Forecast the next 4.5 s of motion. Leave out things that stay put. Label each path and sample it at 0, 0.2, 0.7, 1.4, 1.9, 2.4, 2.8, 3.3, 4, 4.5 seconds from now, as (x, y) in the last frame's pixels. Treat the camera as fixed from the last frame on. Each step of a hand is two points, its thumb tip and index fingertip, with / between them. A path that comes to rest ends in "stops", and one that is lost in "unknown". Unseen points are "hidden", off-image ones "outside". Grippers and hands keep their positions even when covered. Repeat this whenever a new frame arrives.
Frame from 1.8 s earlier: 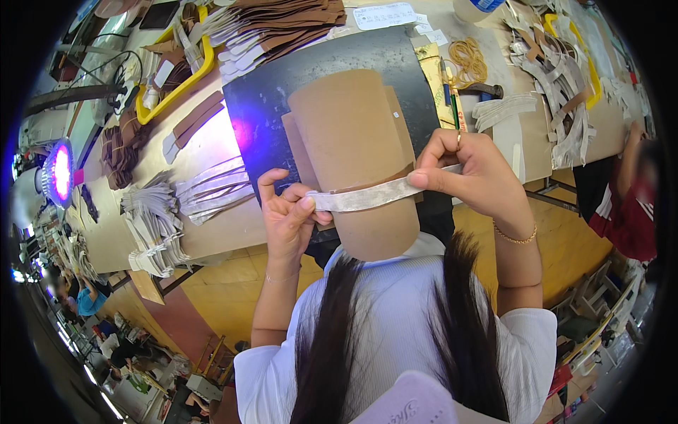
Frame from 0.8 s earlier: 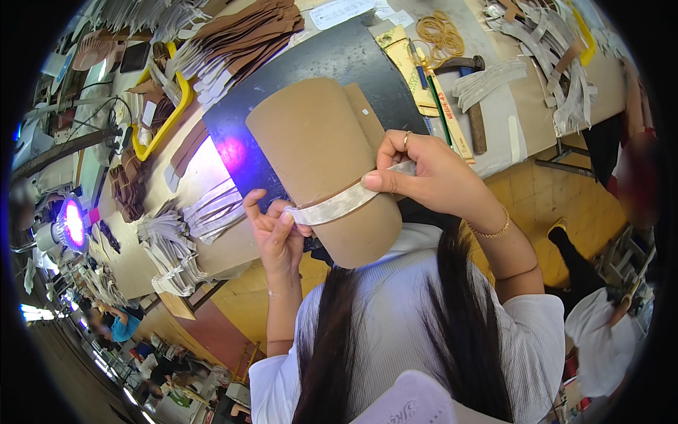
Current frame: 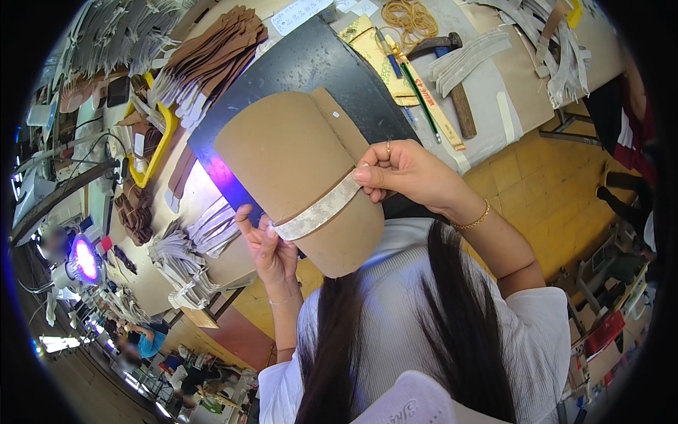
white backing strip: (322, 211) (321, 212) (331, 201) (321, 204) (319, 199) (280, 209) (209, 219) stops
brown leather strip with white tab: (320, 207) (319, 208) (330, 197) (320, 199) (319, 196) (280, 206) (210, 218) stops
white backing strip: hidden hidden hidden hidden hidden hidden hidden hidden (513, 28) (493, 10)
brown leather strip with white tab: (184, 176) (184, 176) (184, 176) (184, 176) (184, 176) (184, 176) (184, 176) (184, 176) (199, 163) (187, 174)
left hand: (271, 227)/(243, 202) (271, 227)/(243, 202) (271, 229)/(250, 207) (276, 222)/(255, 204) (252, 233)/(248, 218) (217, 241)/(213, 231) (191, 246)/(191, 238) (179, 211)/(178, 208) (181, 190)/(175, 192) (160, 197)/(158, 192)
right hand: (356, 173)/(359, 180) (355, 173)/(359, 175) (379, 141)/(377, 144) (370, 267)/(337, 181) (455, 92)/(446, 78) (473, 73)/(469, 61) (476, 70)/(475, 62) (486, 70)/(480, 61) (526, 44)/(517, 27) (511, 30)/(504, 17)

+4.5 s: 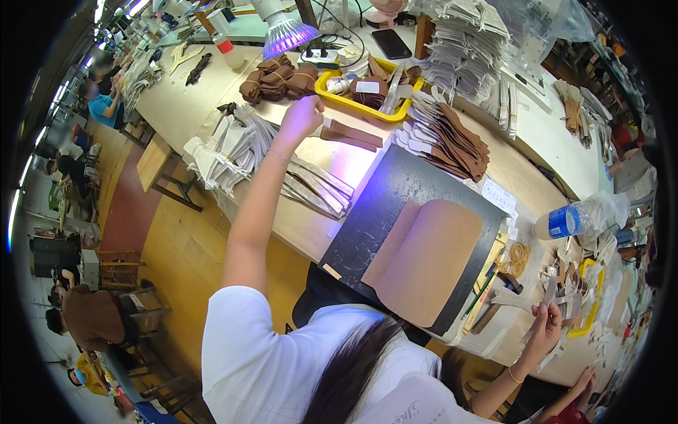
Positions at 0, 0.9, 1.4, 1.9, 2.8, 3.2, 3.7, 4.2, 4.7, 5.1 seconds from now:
white backing strip: (549, 294) (494, 277) (464, 278) (436, 300) (429, 291) (431, 292) (429, 293) (427, 292) (423, 295) (413, 298)
brown leather strip with white tab: (345, 139) (438, 290) (433, 290) (438, 293) (434, 289) (434, 289) (431, 291) (428, 290) (419, 290) (408, 294)
left hand: (318, 115)/(320, 111) (410, 273)/(415, 265) (403, 274)/(410, 262) (408, 268)/(415, 264) (404, 277)/(413, 268) (404, 274)/(409, 259) (398, 271)/(397, 247) (396, 270)/(396, 243) (378, 263)/(380, 237) (375, 262)/(377, 238)
right hand: (545, 307)/(549, 301) (503, 288)/(505, 288) (474, 289)/(476, 284) (443, 302)/(450, 302) (438, 292)/(440, 295) (439, 297)/(444, 292) (439, 299)/(454, 288) (439, 296)/(451, 292) (448, 316)/(453, 307) (448, 309)/(445, 315)

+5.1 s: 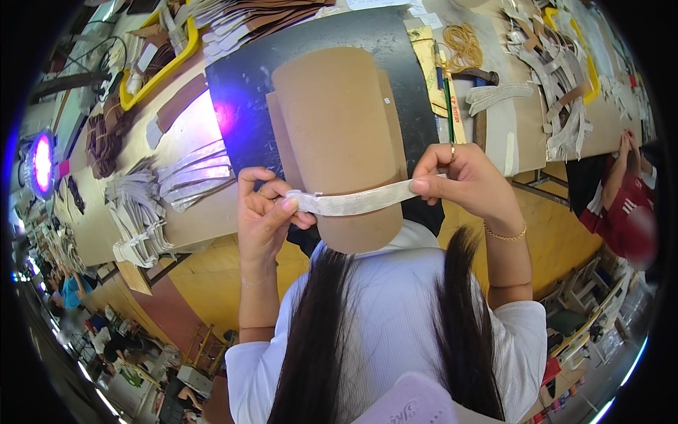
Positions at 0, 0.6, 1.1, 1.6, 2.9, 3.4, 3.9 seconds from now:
white backing strip: (360, 201) (337, 210) (324, 212) (348, 197) (373, 187) (355, 199) (348, 181)
brown leather strip with white tab: (358, 193) (333, 203) (321, 207) (347, 191) (380, 177) (367, 196) (367, 176)
left hand: (288, 199)/(269, 171) (282, 199)/(263, 170) (281, 199)/(257, 166) (284, 211)/(263, 186) (292, 224)/(255, 184) (308, 249)/(274, 194) (329, 216)/(329, 205)
right hand: (413, 185)/(418, 187) (391, 181)/(390, 186) (393, 177)/(387, 184) (422, 187)/(419, 140) (422, 162)/(414, 127) (357, 227)/(354, 212) (355, 204)/(355, 189)

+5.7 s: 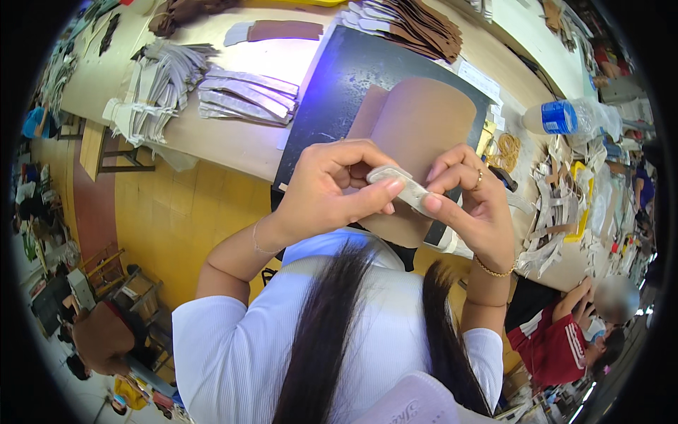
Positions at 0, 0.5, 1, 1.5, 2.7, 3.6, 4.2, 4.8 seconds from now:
white backing strip: (410, 191) (329, 116) (253, 82) (261, 72) stops
brown leather strip with white tab: (414, 191) (332, 113) (254, 82) (260, 75) (258, 66) (257, 72) (257, 72) hidden
white backing strip: hidden hidden hidden hidden hidden hidden (510, 200) (532, 209)
brown leather strip with white tab: (281, 33) (281, 33) (281, 33) (281, 33) (281, 33) (281, 33) (276, 38) (469, 218)
left hand: (396, 186)/(399, 177) (242, 88)/(250, 94) (207, 70)/(205, 75) (227, 35)/(226, 30) (214, 74)/(225, 66) (221, 48)/(221, 37) (226, 41)/(226, 38) (336, 123)/(349, 98)
right hand: (424, 202)/(430, 195) (482, 189)/(480, 153) (507, 182)/(503, 168) (522, 207)/(521, 203) (518, 199)/(514, 195) (519, 209)/(520, 204) (498, 203)/(502, 200) (534, 215)/(538, 209)

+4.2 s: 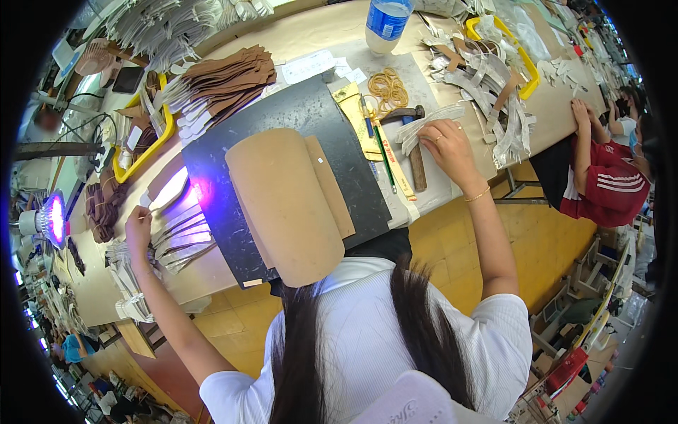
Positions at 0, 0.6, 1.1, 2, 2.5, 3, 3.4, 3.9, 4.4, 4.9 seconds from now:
white backing strip: (432, 127) (457, 115) (358, 153) (290, 238) (296, 237) (298, 236) (298, 236) (298, 237) (297, 239) (297, 243)
brown leather strip with white tab: (167, 191) (302, 254) (305, 228) (305, 222) (305, 222) (305, 224) (303, 225) (298, 228) (291, 231) (292, 236)
left hand: (147, 215)/(146, 212) (199, 258)/(194, 234) (259, 246)/(262, 227) (263, 254)/(266, 230) (263, 253)/(267, 232) (263, 250)/(267, 232) (263, 249)/(265, 232) (262, 248)/(245, 227) (252, 255)/(231, 231) (250, 249)/(230, 224)
right hand: (425, 140)/(425, 135) (465, 118)/(462, 110) (381, 154)/(376, 146) (300, 235)/(313, 226) (306, 236)/(313, 224) (310, 229)/(320, 222) (312, 227)/(325, 220) (309, 230)/(327, 220) (326, 234)/(339, 220) (327, 228)/(339, 224)

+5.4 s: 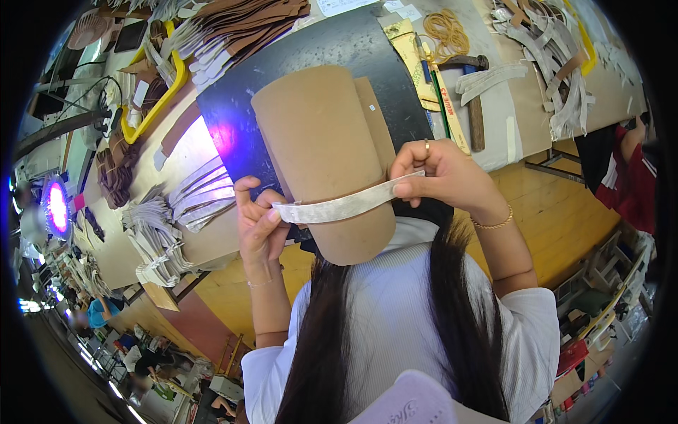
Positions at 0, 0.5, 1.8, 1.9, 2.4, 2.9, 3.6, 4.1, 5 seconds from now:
white backing strip: (347, 206) (342, 209) (372, 182) (366, 184) (339, 202) (347, 190) (204, 183) (197, 175) (197, 175)
brown leather strip with white tab: (343, 197) (338, 201) (371, 176) (367, 179) (338, 198) (347, 187) (204, 183) (197, 175) (197, 175)
brown leather strip with white tab: (178, 130) (178, 130) (178, 130) (178, 130) (178, 130) (178, 130) (178, 130) (180, 128) (120, 196)
left hand: (275, 212)/(254, 175) (277, 207)/(252, 173) (277, 212)/(251, 189) (280, 209)/(254, 188) (285, 202)/(263, 179) (269, 203)/(265, 187) (170, 205)/(169, 196) (162, 165)/(157, 157) (109, 229)/(101, 204)
right hand: (393, 188)/(396, 186) (391, 182)/(389, 182) (330, 269)/(293, 225) (347, 271)/(307, 229) (397, 233)/(380, 181) (455, 160)/(422, 117) (461, 110)/(423, 102) (494, 103)/(465, 97) (481, 97)/(481, 88)

